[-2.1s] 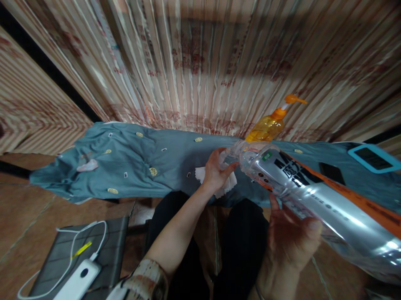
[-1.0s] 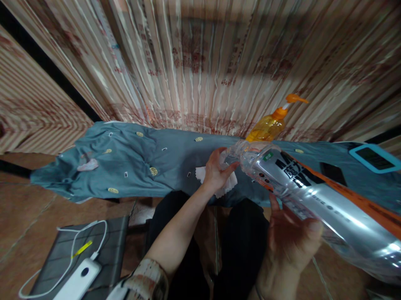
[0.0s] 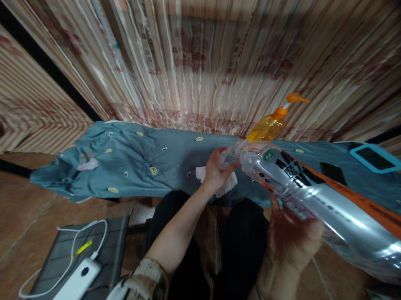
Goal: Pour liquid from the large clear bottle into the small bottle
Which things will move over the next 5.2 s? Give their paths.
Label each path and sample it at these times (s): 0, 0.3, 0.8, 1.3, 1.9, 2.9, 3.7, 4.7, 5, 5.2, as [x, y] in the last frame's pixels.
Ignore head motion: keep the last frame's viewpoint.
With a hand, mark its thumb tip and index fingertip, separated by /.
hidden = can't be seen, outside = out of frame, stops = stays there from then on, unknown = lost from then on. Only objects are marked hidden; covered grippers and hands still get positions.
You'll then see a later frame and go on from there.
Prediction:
right hand: [307, 215]/[316, 189] [306, 215]/[314, 190] [308, 215]/[316, 191] [308, 215]/[315, 190] [311, 209]/[324, 187] [310, 210]/[328, 188] [309, 212]/[323, 189] [311, 212]/[322, 186] stops

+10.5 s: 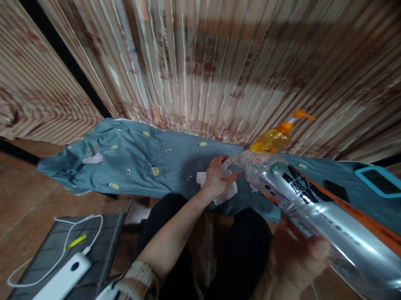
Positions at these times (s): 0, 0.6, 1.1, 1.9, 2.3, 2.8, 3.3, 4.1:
right hand: [316, 231]/[326, 206] [314, 230]/[327, 203] [312, 228]/[326, 206] [313, 230]/[328, 208] [313, 230]/[331, 211] [314, 233]/[332, 213] [316, 233]/[333, 211] [316, 232]/[332, 207]

